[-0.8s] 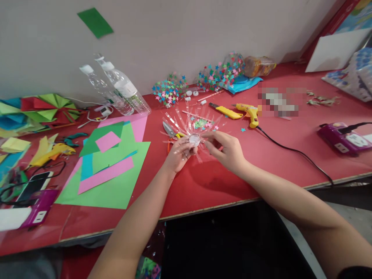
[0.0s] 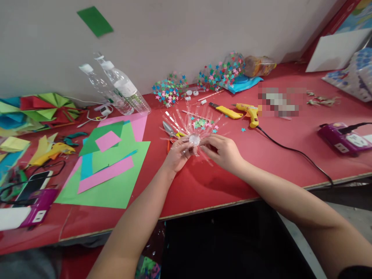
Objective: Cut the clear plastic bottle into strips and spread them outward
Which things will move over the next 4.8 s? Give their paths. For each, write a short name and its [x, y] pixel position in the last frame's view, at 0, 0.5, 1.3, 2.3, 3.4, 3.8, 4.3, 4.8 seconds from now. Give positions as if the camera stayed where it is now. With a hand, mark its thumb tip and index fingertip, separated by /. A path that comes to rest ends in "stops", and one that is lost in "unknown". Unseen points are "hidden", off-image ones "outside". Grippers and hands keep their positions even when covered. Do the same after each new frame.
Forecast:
right hand: [203, 146]/[200, 149] [203, 145]/[201, 147] [206, 145]/[203, 146] [203, 147]/[200, 148] [205, 147]/[202, 147] [218, 137]/[210, 136] [207, 140]/[203, 138] [216, 133]/[210, 137]

